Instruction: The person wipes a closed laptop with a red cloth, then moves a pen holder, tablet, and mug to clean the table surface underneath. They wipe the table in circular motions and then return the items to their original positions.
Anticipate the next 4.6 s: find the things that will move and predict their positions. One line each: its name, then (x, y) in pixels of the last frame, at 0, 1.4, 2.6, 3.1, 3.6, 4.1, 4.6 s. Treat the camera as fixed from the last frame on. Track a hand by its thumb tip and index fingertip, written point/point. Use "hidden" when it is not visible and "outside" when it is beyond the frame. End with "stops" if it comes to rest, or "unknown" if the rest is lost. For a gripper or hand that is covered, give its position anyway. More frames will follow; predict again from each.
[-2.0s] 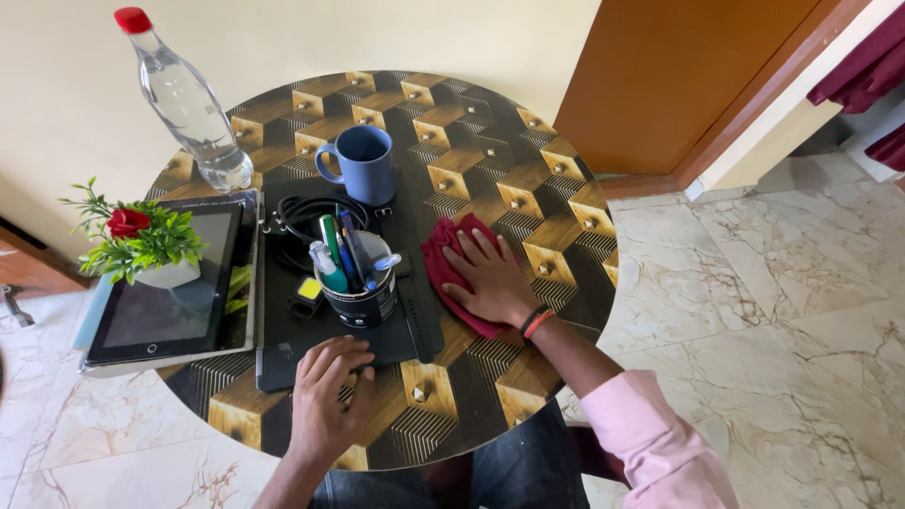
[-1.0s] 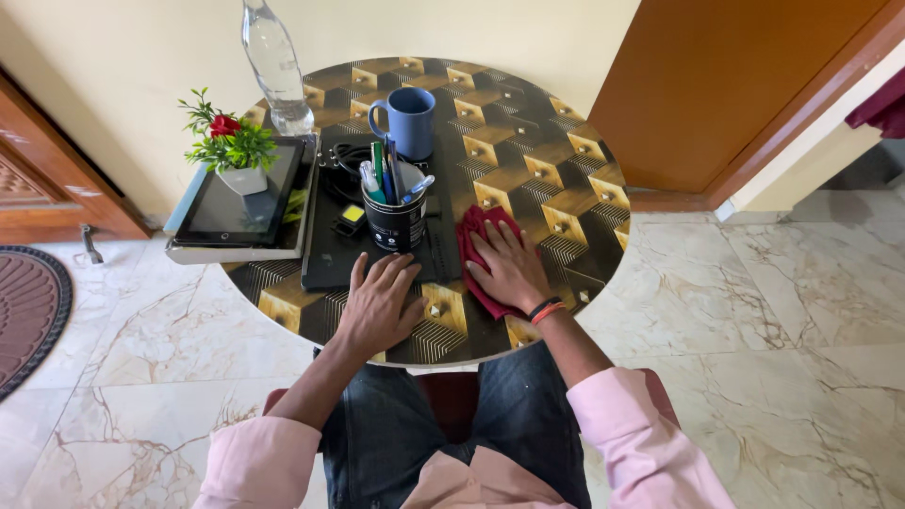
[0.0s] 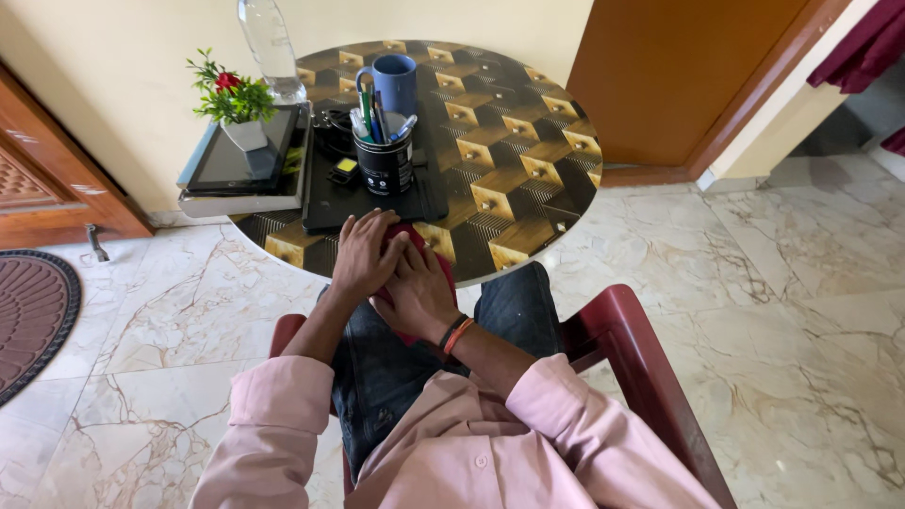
red cloth: (421, 269) (471, 254) (540, 201) stops
left hand: (403, 237)/(394, 216) (413, 244)/(403, 226) (413, 254)/(405, 230) stops
right hand: (375, 301)/(379, 256) (449, 299)/(463, 246) (514, 206)/(536, 183) stops

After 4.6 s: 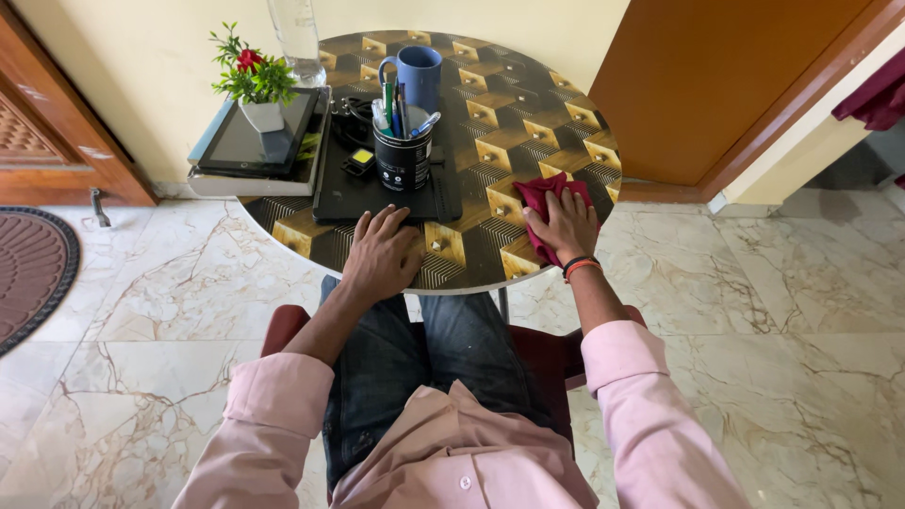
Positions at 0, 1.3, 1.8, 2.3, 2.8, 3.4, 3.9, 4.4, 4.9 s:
red cloth: (552, 209) (490, 245) (414, 290) (509, 263) (536, 211) (486, 151) (472, 95) (547, 104) (579, 134)
left hand: (417, 253)/(413, 233) (420, 251)/(416, 232) (386, 213)/(399, 209) (399, 220)/(403, 217) (417, 243)/(416, 232) (409, 264)/(412, 250) (409, 289)/(411, 288) (402, 294)/(404, 293) (520, 235)/(524, 210)
right hand: (526, 212)/(549, 192) (462, 251)/(474, 220) (380, 314)/(374, 277) (498, 273)/(507, 244) (505, 214)/(520, 189) (453, 144)/(465, 127) (446, 87)/(453, 80) (516, 92)/(537, 85) (555, 115)/(573, 110)

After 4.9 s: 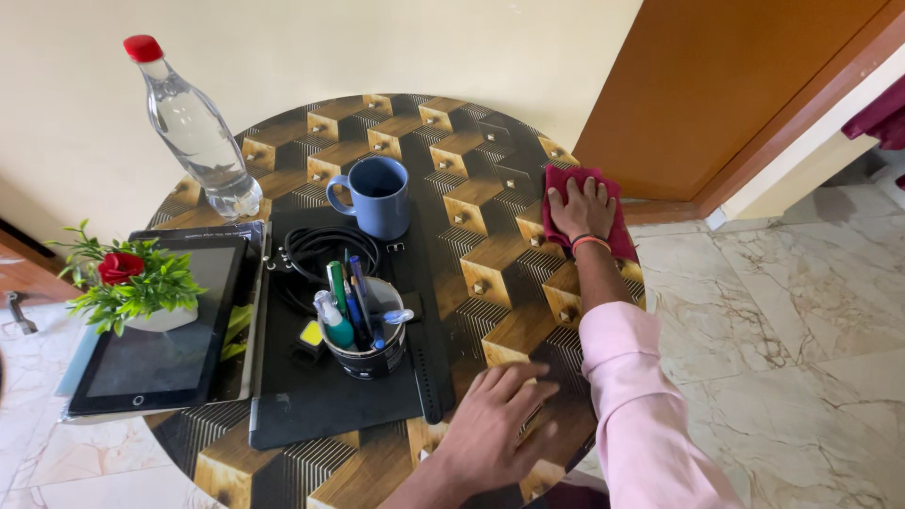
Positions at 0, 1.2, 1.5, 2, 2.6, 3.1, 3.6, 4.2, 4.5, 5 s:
red cloth: (584, 209) (467, 193) (480, 215) (559, 275) (600, 325) (568, 360) (541, 389) (547, 391) (540, 381) (537, 355)
left hand: (542, 430)/(542, 387) (571, 387)/(550, 319) (571, 417)/(579, 358) (593, 467)/(574, 341) (588, 448)/(547, 378) (567, 447)/(532, 378) (543, 430)/(528, 393) (546, 433)/(529, 394) (544, 433)/(524, 392) (545, 439)/(520, 393)
right hand: (553, 190)/(573, 179) (430, 192)/(444, 166) (440, 216)/(456, 188) (516, 278)/(533, 244) (566, 322)/(581, 287) (535, 371)/(541, 328) (503, 407)/(498, 358) (504, 407)/(501, 358) (503, 391)/(503, 348) (498, 363)/(505, 319)

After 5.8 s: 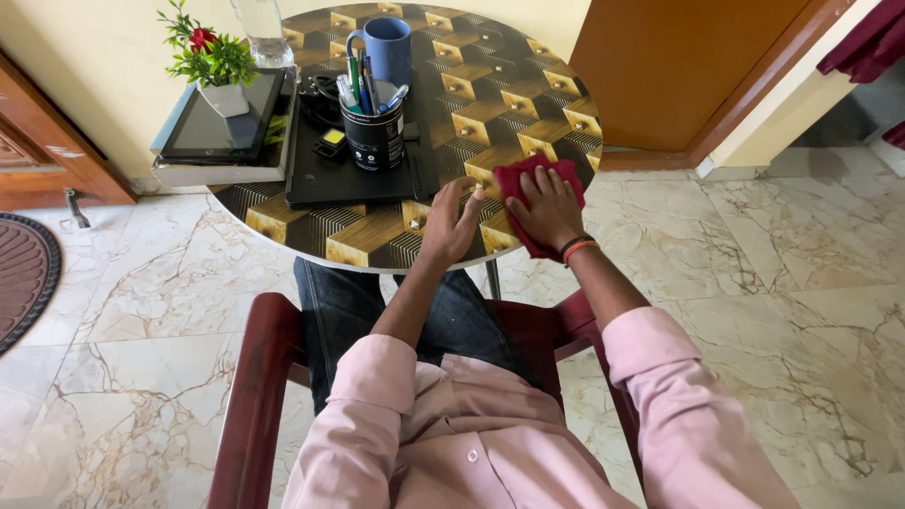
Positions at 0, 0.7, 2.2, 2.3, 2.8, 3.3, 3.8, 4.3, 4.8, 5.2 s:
red cloth: (539, 201) (478, 171) (457, 99) (457, 109) (502, 200) (489, 263) (553, 190) (507, 230) stops
left hand: (479, 191)/(472, 180) (492, 201)/(476, 180) (493, 219)/(477, 196) (492, 216)/(476, 193) (490, 208)/(473, 184) (448, 170)/(442, 162) (396, 142)/(355, 104) (456, 215)/(432, 180) (390, 145)/(328, 109) (401, 142)/(358, 112)
right hand: (508, 200)/(524, 173) (445, 191)/(448, 158) (428, 101)/(437, 78) (425, 111)/(428, 88) (468, 207)/(456, 183) (496, 241)/(474, 237) (587, 175)/(568, 158) (505, 227)/(496, 213) (498, 236)/(490, 223) (498, 236)/(490, 224)

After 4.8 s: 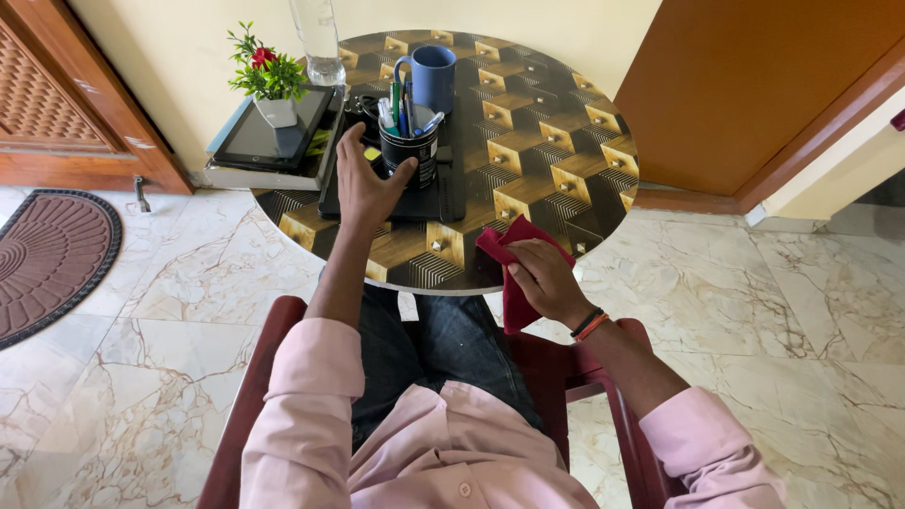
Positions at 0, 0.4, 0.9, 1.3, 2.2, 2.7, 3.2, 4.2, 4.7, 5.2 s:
red cloth: (520, 263) (525, 264) (564, 230) (554, 241) (556, 234) (538, 246) (554, 236) (567, 206) (569, 217) (569, 217)
black pen holder: (410, 154) (417, 153) (473, 169) (510, 259) (517, 185) (486, 191) (489, 196) (416, 213) (396, 243) (383, 232)
bunch of pens: (400, 110) (409, 111) (465, 105) hidden hidden (524, 179) (490, 249) (481, 215) stops
left hand: (417, 167)/(363, 127) (429, 164)/(392, 132) (482, 162)/(435, 158) (543, 235)/(487, 232) (478, 156)/(498, 202) (447, 175)/(481, 215) (450, 204)/(469, 234) (403, 223)/(376, 215) (394, 261)/(366, 220) (363, 256)/(331, 210)
right hand: (511, 267)/(505, 253) (510, 267)/(504, 254) (580, 220)/(566, 216) (563, 227)/(552, 226) (574, 222)/(561, 222) (551, 231)/(545, 221) (570, 225)/(562, 220) (547, 211)/(552, 190) (525, 231)/(523, 221) (529, 225)/(530, 224)

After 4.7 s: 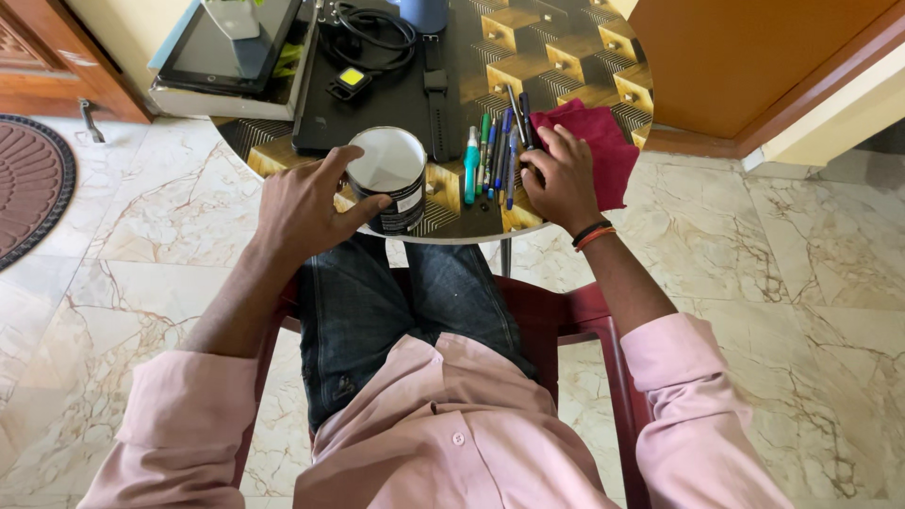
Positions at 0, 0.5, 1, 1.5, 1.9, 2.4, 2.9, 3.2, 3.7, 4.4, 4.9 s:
black pen holder: (387, 181) (372, 168) stops
left hand: (386, 201)/(353, 154) (351, 196)/(312, 141) (350, 203)/(324, 155) (352, 205)/(330, 161) (355, 205)/(332, 165) (356, 206)/(334, 170) stops
right hand: (527, 172)/(525, 160) (532, 164)/(533, 164) (397, 115)/(396, 115) (503, 198)/(503, 189) (484, 221)/(483, 201) (486, 224)/(482, 201) (486, 225)/(485, 213) (484, 243)/(487, 218) (486, 237)/(491, 232) (507, 193)/(503, 188) (446, 137)/(450, 133)

